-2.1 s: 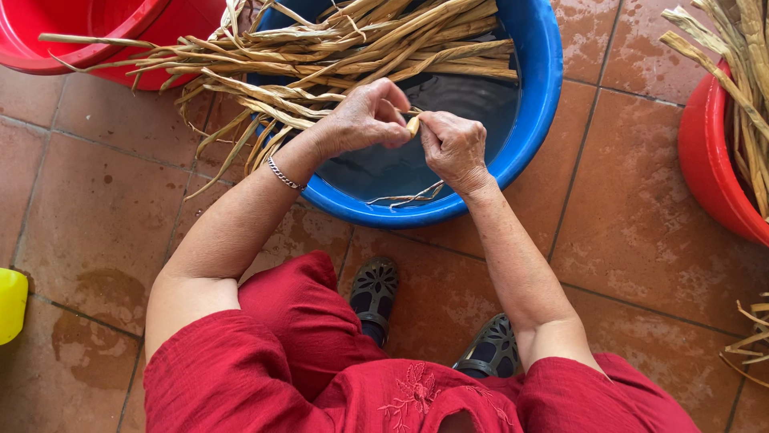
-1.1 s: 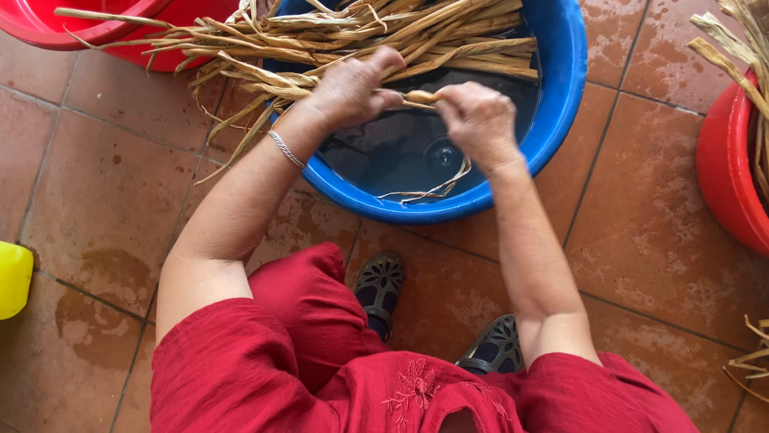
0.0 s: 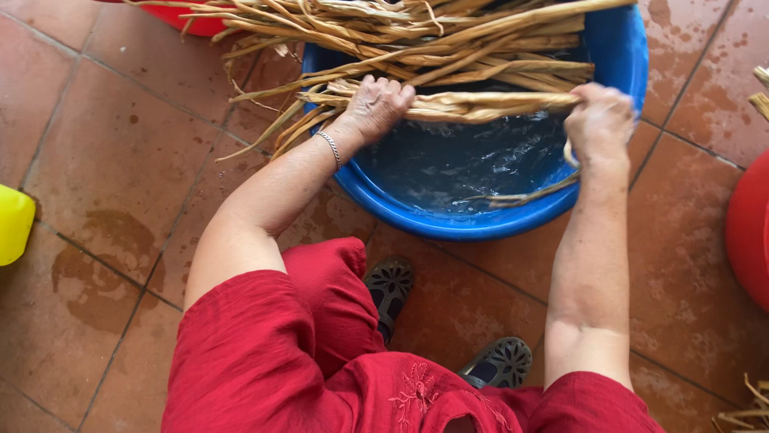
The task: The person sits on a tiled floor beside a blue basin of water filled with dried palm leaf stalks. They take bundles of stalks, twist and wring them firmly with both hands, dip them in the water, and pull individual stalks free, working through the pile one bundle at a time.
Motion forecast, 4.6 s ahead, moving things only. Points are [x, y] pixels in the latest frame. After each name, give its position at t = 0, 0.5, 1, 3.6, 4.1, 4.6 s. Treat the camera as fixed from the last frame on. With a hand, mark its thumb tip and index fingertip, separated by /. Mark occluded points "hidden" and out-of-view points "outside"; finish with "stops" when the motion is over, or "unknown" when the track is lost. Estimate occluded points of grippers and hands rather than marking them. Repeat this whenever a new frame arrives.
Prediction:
bundle of dried palm stalks: [463, 106] [428, 179] [478, 116] outside hidden hidden
left hand: [407, 99]/[405, 96] [376, 152]/[375, 150] [471, 103]/[503, 74] outside [553, 136]/[562, 137] [450, 4]/outside
right hand: [582, 95]/[573, 87] [503, 168]/[485, 152] [460, 139]/[472, 99] outside unknown

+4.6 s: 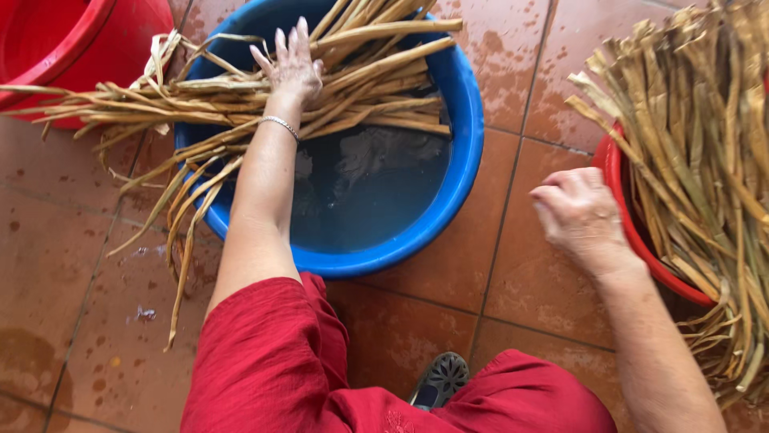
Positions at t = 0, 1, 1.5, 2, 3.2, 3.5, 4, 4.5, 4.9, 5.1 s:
pale dried palm stalk: hidden [410, 146] [367, 163] [369, 146] [358, 166] [368, 207] [372, 219] [366, 215] [360, 201] [383, 175]
left hand: [325, 60]/[302, 8] [391, 145]/[415, 125] [405, 183]/[413, 181] [415, 164]/[418, 151] [411, 179]/[415, 173] [432, 213]/[427, 213] [441, 222]/[459, 183] [442, 215]/[450, 190] [438, 192]/[433, 181] [402, 192]/[406, 150]
right hand: [539, 202]/[539, 197] [501, 207]/[494, 203] [504, 207]/[499, 208] [467, 222]/[458, 220] [467, 216]/[456, 223] [478, 202]/[475, 202] [467, 189]/[466, 191] [457, 191]/[457, 196] [452, 189]/[449, 190] [504, 171]/[501, 167]

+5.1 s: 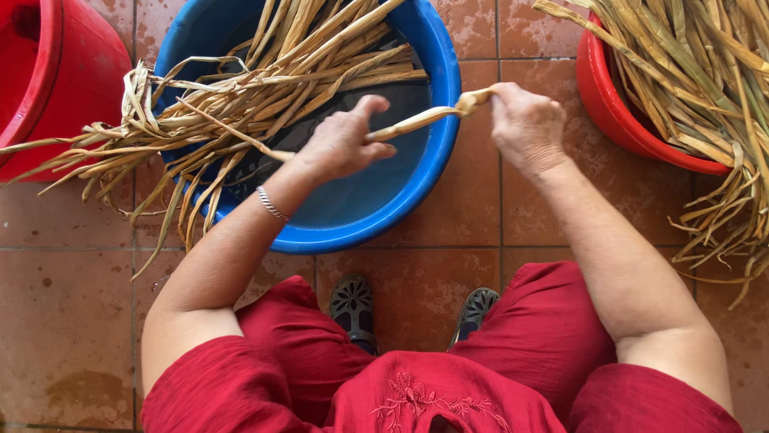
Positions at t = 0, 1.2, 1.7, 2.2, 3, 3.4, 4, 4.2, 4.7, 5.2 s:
pale dried palm stalk: [370, 137] [391, 115] [416, 125] [427, 144] [429, 148] [400, 119] [398, 120] [414, 140] [412, 136] [417, 153]
left hand: [394, 148]/[386, 105] [390, 122]/[397, 111] [404, 137]/[396, 114] [412, 149]/[414, 139] [429, 146]/[421, 140] [376, 138]/[372, 108] [383, 117]/[381, 108] [393, 138]/[395, 145] [399, 133]/[392, 131] [411, 161]/[421, 132]
right hand: [488, 97]/[484, 94] [453, 145]/[442, 151] [441, 138]/[444, 128] [442, 138]/[450, 141] [432, 142]/[440, 148] [462, 140]/[458, 97] [447, 136]/[438, 139] [449, 128]/[448, 130] [432, 134]/[439, 136] [428, 138]/[435, 141]

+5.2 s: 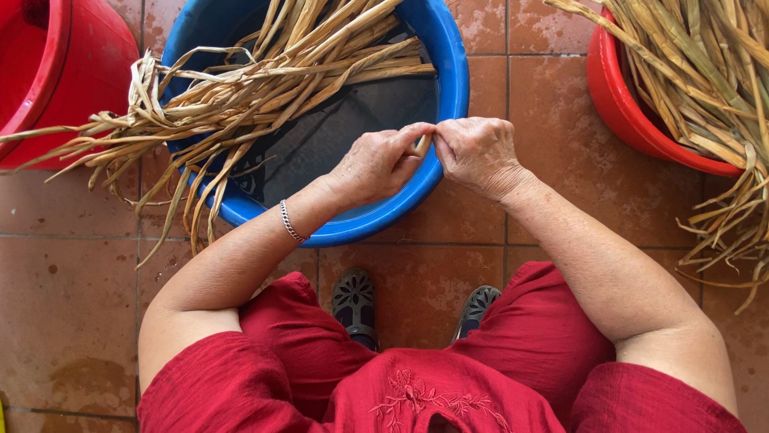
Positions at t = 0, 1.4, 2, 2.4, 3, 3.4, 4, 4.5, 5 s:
pale dried palm stalk: [423, 144] [303, 201] stops
long tan palm stalk: hidden [276, 84] [292, 117] [301, 119] [287, 142] [281, 133] [329, 134] [341, 96] [344, 116]
left hand: [416, 156]/[427, 126] [365, 124]/[372, 109] [370, 127]/[372, 112] [385, 121]/[380, 121] [370, 131]/[373, 127] [383, 128]/[373, 116] [400, 137]/[399, 148] [394, 141]/[385, 115] [398, 139]/[396, 142]
right hand: [434, 133]/[441, 136] [439, 115]/[426, 70] [445, 121]/[443, 117] [440, 118]/[437, 110] [431, 132]/[431, 142] [431, 129]/[429, 108] [432, 122]/[436, 126] [426, 119]/[432, 119] [426, 126]/[429, 129]

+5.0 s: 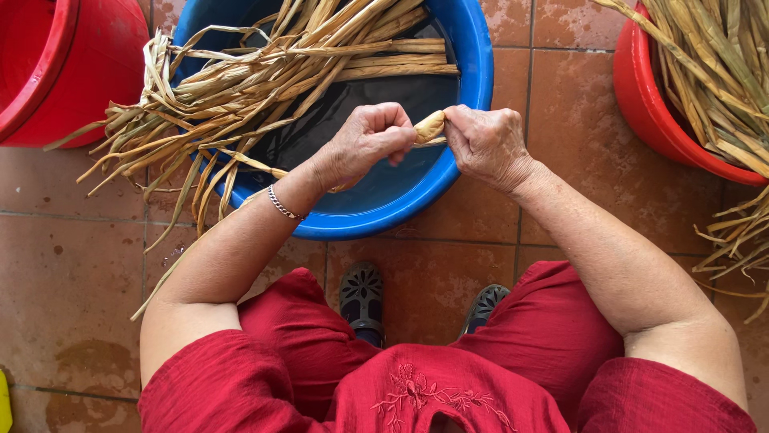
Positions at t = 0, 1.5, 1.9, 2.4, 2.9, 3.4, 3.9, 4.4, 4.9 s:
long tan palm stalk: [423, 129] [343, 115] [334, 173] [349, 179] stops
thick tan palm stalk: hidden hidden hidden [377, 71] [372, 101] [383, 72] [374, 81] [382, 92] [394, 108]
left hand: [416, 133]/[413, 135] [342, 128]/[332, 129] [328, 177]/[330, 158] [330, 172]/[336, 160] [359, 123]/[356, 83] [362, 91]/[357, 70] [340, 69]/[344, 53] [367, 101]/[360, 83] [374, 108]/[369, 105]
right hand: [445, 120]/[448, 123] [496, 88]/[503, 93] [448, 131]/[433, 115] [414, 92]/[415, 57] [403, 111]/[393, 105] [433, 66]/[432, 52] [411, 106]/[413, 101] [415, 108]/[414, 95] [421, 101]/[424, 104]

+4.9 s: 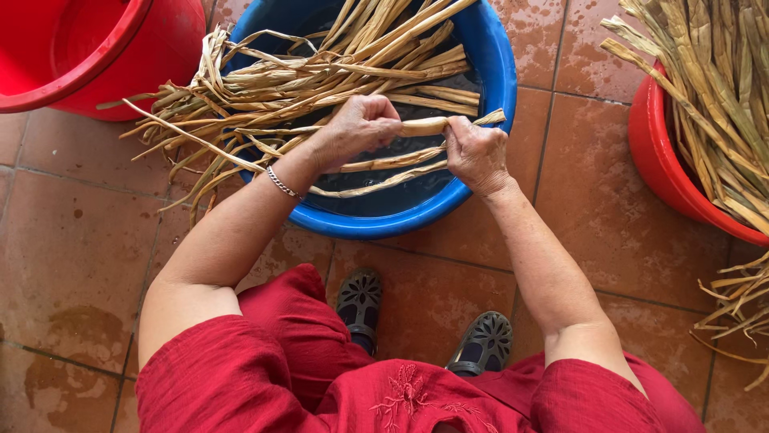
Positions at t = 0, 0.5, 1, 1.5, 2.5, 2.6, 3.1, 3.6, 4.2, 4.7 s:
thick tan palm stalk: [418, 126] [411, 114] [429, 133] [430, 147] [417, 127] [412, 123] [436, 130] [416, 118] [402, 124] [394, 136]
left hand: [399, 124]/[396, 120] [394, 107]/[394, 96] [419, 143]/[427, 112] [430, 156]/[432, 128] [394, 131]/[403, 114] [392, 123]/[407, 100] [419, 135]/[413, 146] [394, 107]/[391, 98] [387, 129]/[397, 114] [389, 141]/[391, 123]
right hand: [444, 123]/[447, 127] [436, 130]/[433, 128] [440, 127]/[438, 128] [431, 133]/[433, 137] [452, 131]/[444, 109] [445, 131]/[436, 122] [460, 116]/[454, 114] [441, 130]/[434, 126] [412, 125]/[410, 128] [392, 138]/[401, 137]

